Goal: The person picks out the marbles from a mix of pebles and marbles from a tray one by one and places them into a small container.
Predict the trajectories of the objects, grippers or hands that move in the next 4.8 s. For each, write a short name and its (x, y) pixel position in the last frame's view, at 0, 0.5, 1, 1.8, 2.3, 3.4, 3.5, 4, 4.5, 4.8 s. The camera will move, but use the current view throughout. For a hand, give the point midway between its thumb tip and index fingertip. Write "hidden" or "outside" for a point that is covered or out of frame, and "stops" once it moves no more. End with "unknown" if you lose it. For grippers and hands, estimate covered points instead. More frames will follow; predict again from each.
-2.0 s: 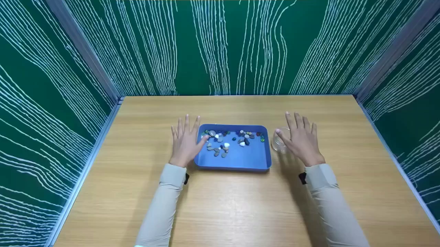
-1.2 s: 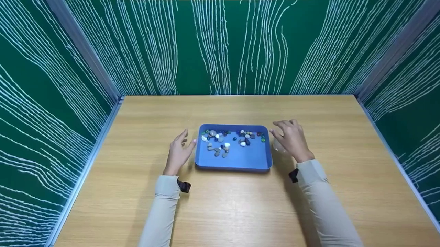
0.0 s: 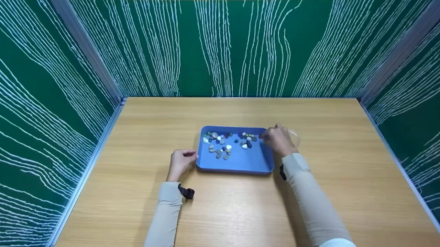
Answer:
green glass marble: hidden hidden hidden hidden hidden (264, 136) (265, 136) (275, 132) (283, 133) (287, 134)
right hand: (271, 137) (272, 138) (271, 139) (272, 143) (272, 142) (275, 136) (276, 136) (284, 133) (292, 132) (295, 133)

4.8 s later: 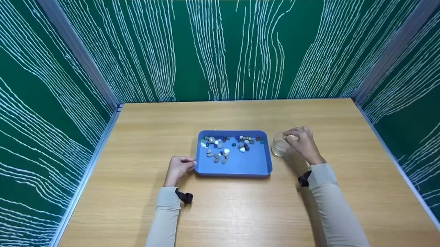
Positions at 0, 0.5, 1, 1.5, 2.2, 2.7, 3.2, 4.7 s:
right hand: (292, 135) (294, 136) (294, 136) (294, 136) (287, 135) (282, 136) (278, 134) (267, 139)

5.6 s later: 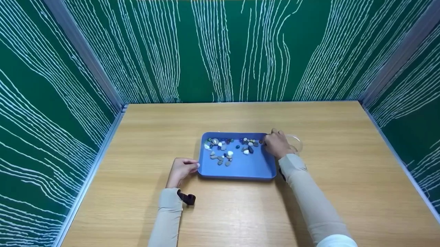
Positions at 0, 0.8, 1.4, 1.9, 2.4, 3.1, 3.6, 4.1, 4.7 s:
dark green glass marble: hidden (262, 142) (266, 139) (270, 137) (278, 136) (287, 136) (290, 137) hidden hidden
right hand: (273, 143) (272, 143) (276, 138) (279, 136) (286, 134) (296, 134) stops

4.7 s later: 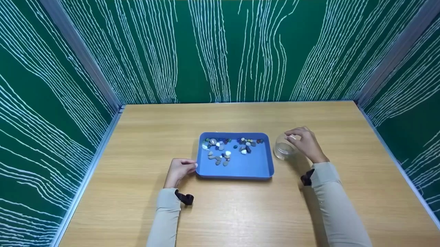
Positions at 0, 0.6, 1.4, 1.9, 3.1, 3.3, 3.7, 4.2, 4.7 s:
right hand: (294, 134) (285, 133) (271, 136) (269, 138) stops

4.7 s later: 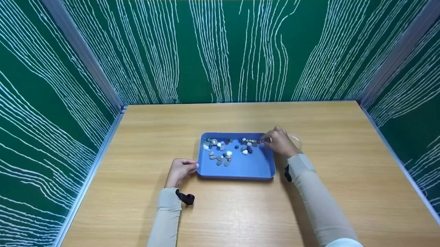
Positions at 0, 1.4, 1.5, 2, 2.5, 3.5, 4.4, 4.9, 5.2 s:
dark brownish glass marble: (261, 141) (276, 137) (278, 137) (282, 138) (285, 139) hidden hidden hidden hidden
right hand: (271, 141) (285, 137) (286, 137) (291, 137) (294, 139) (294, 137) (285, 134) (280, 133) (276, 132)

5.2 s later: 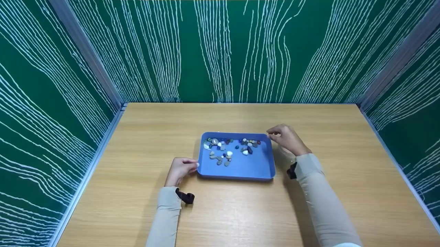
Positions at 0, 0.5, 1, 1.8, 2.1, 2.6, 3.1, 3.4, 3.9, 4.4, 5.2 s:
right hand: (277, 133) (271, 133) (267, 133) (259, 136) (256, 138) (255, 140) stops

